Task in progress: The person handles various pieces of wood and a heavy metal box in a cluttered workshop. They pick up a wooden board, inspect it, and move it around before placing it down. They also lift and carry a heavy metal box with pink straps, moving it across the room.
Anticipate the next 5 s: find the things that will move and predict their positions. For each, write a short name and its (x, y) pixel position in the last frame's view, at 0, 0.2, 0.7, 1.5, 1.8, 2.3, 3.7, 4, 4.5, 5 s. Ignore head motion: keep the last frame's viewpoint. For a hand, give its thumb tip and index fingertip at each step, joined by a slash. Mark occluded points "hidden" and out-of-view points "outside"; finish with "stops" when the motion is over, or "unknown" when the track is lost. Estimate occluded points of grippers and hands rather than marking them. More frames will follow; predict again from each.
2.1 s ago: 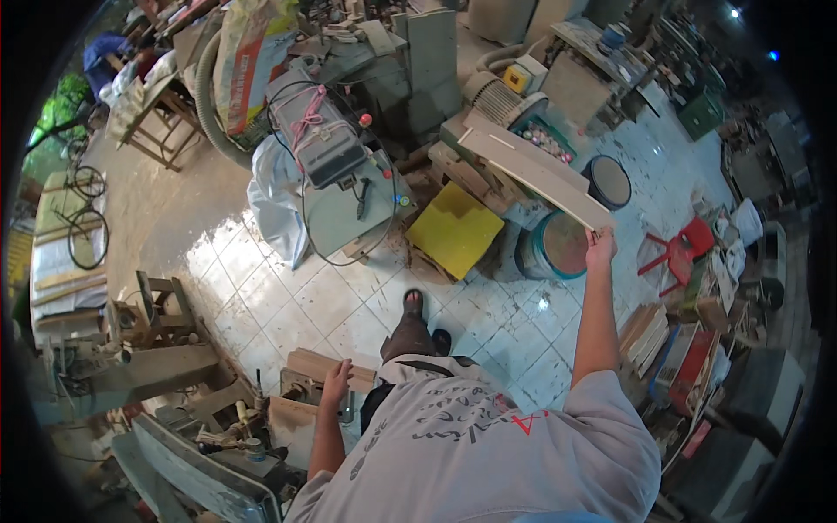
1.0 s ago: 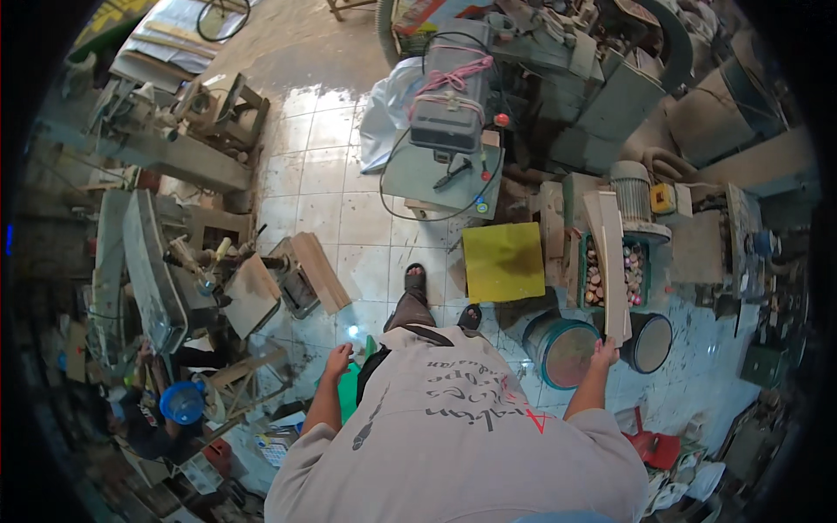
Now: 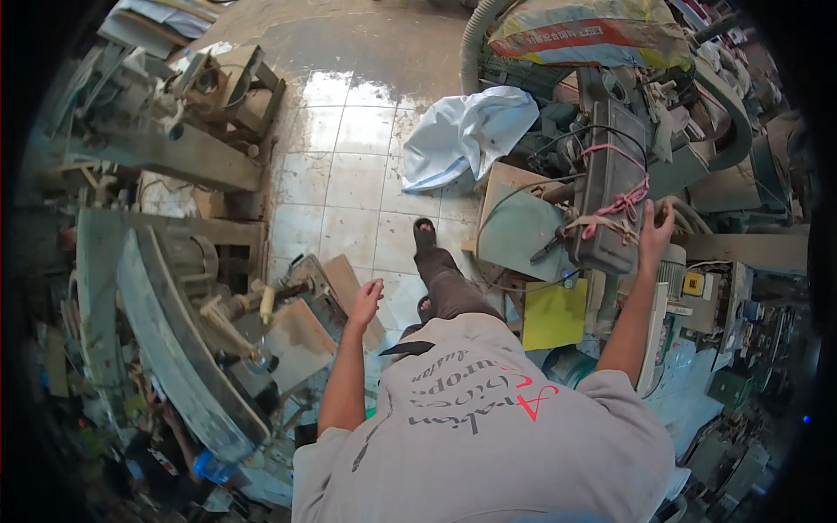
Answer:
drill press with dark metal box top and pink straps: (609, 194) (609, 194) (609, 194) (609, 194) (609, 194) (603, 201) (387, 145) (365, 129) (338, 70) (312, 26)
left hand: (380, 281)/(382, 281) (352, 254)/(354, 256) (336, 158)/(337, 167) (434, 76)/(432, 83) (528, 91)/(525, 98) (634, 135)/(615, 151) (425, 64)/(435, 78) (408, 55)/(421, 71) (399, 20)/(407, 38) outside/(377, 3)
right hand: (650, 203)/(666, 201) (652, 173)/(671, 176) (616, 106)/(634, 107) (580, 140)/(591, 144) (655, 241)/(665, 265) (629, 283)/(612, 269) (367, 254)/(375, 237) (329, 226)/(343, 214) (267, 127)/(288, 124) (252, 58)/(269, 63)

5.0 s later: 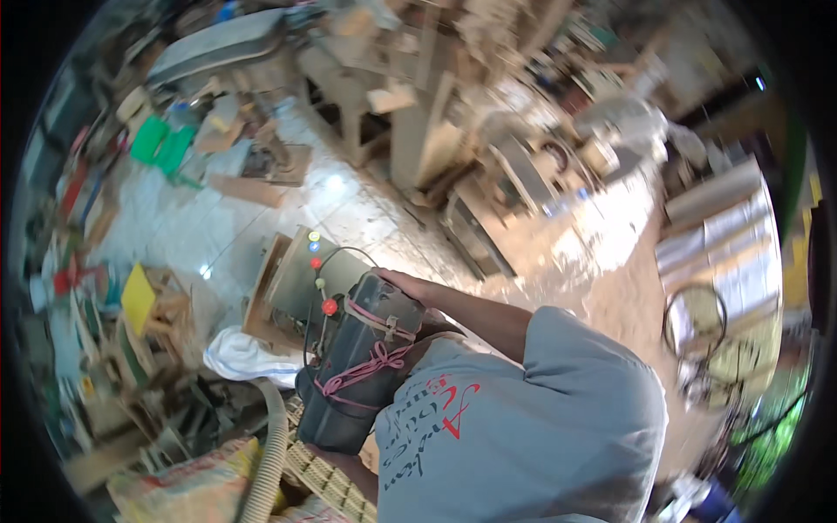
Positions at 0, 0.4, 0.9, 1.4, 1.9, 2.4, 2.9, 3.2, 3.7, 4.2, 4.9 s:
drill press with dark metal box top and pink straps: (358, 360) (423, 394) (514, 401) (600, 367) (657, 297) (674, 241) (676, 207) (683, 200) (687, 178) (689, 165) (691, 158)
left hand: (300, 446)/(306, 421) (360, 478)/(360, 454) (482, 490)/(475, 467) (606, 447)/(586, 437) (674, 352)/(660, 350) (695, 280)/(684, 283) (703, 254)/(689, 258) (714, 240)/(701, 247) (720, 213)/(707, 219) (722, 184)/(710, 190) (712, 158)/(705, 166)
right hand: (377, 272)/(367, 284) (443, 312)/(431, 329) (524, 324)/(513, 339) (587, 307)/(576, 318) (630, 242)/(625, 257) (647, 201)/(648, 216) (654, 170)/(656, 183) (658, 170)/(658, 182) (660, 154)/(661, 165) (665, 156)/(666, 165) (672, 171)/(671, 173)

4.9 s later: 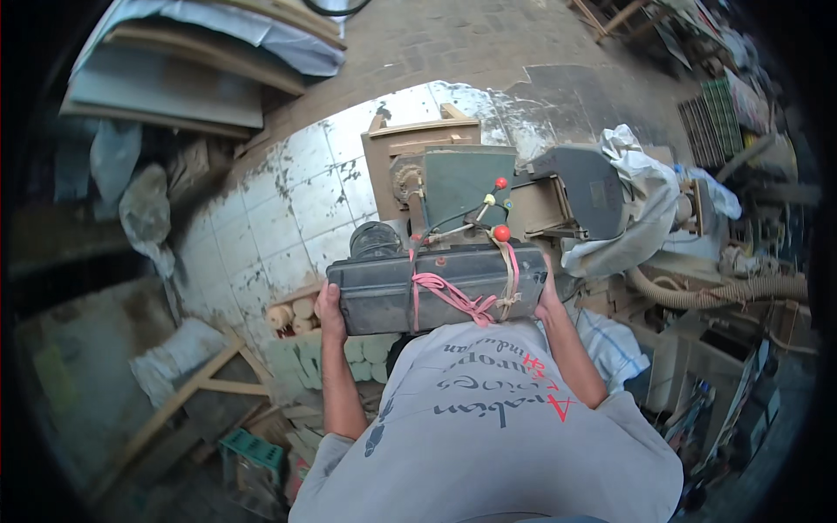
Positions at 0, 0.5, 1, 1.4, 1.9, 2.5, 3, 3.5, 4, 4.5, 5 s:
drill press with dark metal box top and pink straps: (438, 284) (449, 290) (449, 295) (453, 308) (462, 331) (467, 331) (471, 335) (466, 319) (427, 253) (379, 169) (368, 150)
left hand: (330, 284)/(343, 273) (352, 304)/(357, 291) (347, 318)/(354, 306) (337, 335)/(350, 326) (354, 375)/(368, 364) (366, 353)/(375, 344) (377, 358)/(379, 351) (367, 342)/(378, 336) (322, 257)/(349, 264) (293, 171)/(306, 193) (284, 154)/(297, 183)
right hand: (545, 251)/(517, 253) (554, 247)/(528, 254) (549, 242)/(525, 253) (552, 251)/(525, 268) (547, 261)/(522, 280) (558, 266)/(535, 281) (564, 272)/(543, 287) (559, 245)/(539, 263) (528, 169)/(509, 191) (448, 98)/(444, 135) (430, 84)/(429, 123)

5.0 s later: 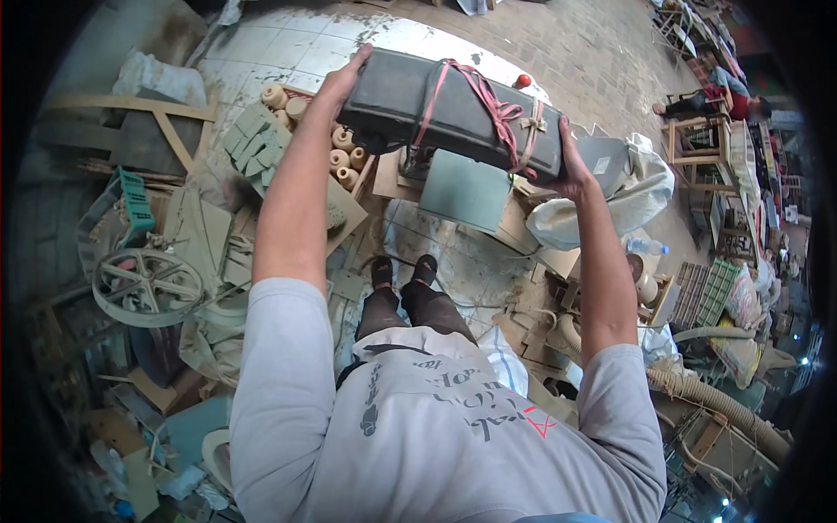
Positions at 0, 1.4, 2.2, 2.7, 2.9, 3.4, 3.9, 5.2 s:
drill press with dark metal box top and pink straps: (455, 114) (502, 97) (475, 104) (458, 104) (456, 100) (459, 112) (426, 219) (389, 368)
left hand: (370, 49)/(361, 77) (356, 246)/(357, 245) (354, 236)/(360, 233) (318, 200)/(324, 198) (304, 184)/(308, 181) (359, 61)/(365, 72) (311, 175)/(323, 171) (314, 372)/(316, 344)
right hand: (568, 119)/(530, 139) (579, 168)/(602, 114) (586, 118)/(580, 130) (571, 113)/(557, 131) (566, 112)/(542, 127) (570, 121)/(537, 133) (554, 255)/(521, 242) (487, 374)/(467, 362)

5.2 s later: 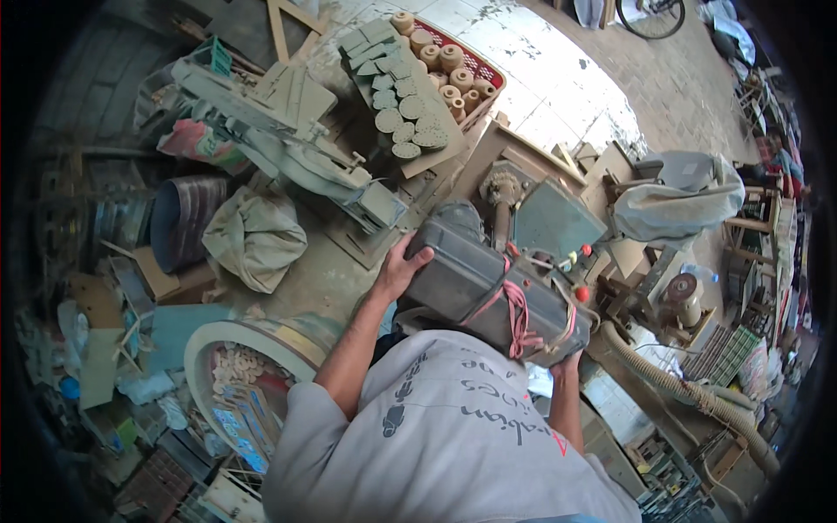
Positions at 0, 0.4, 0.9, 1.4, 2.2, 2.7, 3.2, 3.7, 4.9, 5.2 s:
drill press with dark metal box top and pink straps: (497, 288) (497, 316) (519, 351) (488, 375) (461, 371) (502, 346) (531, 334) (581, 342) (646, 338) (651, 333)
left hand: (428, 253)/(422, 234) (444, 302)/(426, 269) (469, 360)/(449, 326) (420, 376)/(418, 344) (403, 313)/(405, 298) (482, 258)/(470, 256) (598, 272)/(572, 262) (668, 301)/(639, 277) (704, 267)/(688, 254) (708, 277)/(691, 265)
right hand: (584, 325)/(562, 311) (586, 344)/(566, 328) (597, 357)/(580, 346) (571, 389)/(550, 381) (528, 415)/(508, 398) (551, 397)/(535, 378) (511, 403)/(505, 381) (528, 409)/(530, 385) (617, 411)/(606, 378) (614, 388)/(600, 362)

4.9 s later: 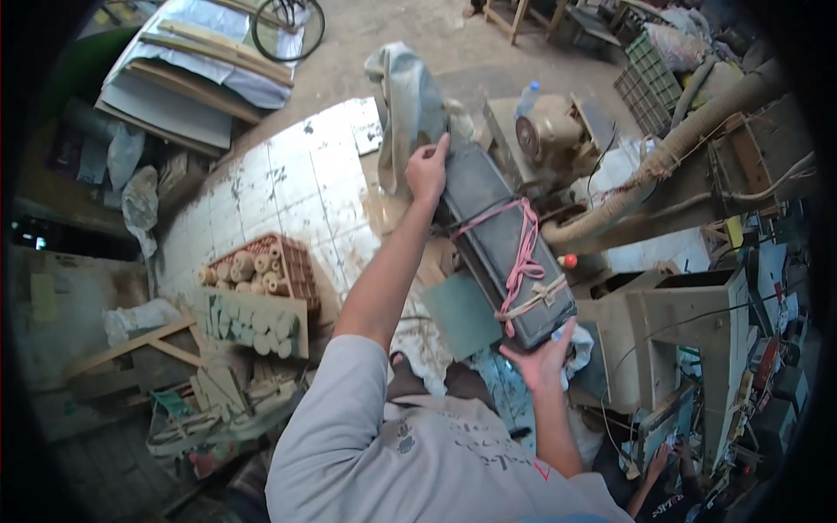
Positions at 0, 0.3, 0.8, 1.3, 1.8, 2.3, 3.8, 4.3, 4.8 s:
small round blue and tan cap: hidden hidden hidden hidden hidden hidden (346, 80) outside outside
left hand: (447, 138)/(438, 151) (465, 132)/(453, 148) (410, 258)/(408, 240) (329, 348)/(337, 355) (291, 299)/(302, 307) (261, 253)/(267, 264) (282, 106)/(285, 109) unknown
right hand: (574, 321)/(533, 312) (540, 315)/(512, 310) (539, 314)/(526, 304) (459, 341)/(473, 327) (371, 248)/(384, 243) (346, 177)/(358, 178) (346, 78)/(349, 78) outside outside

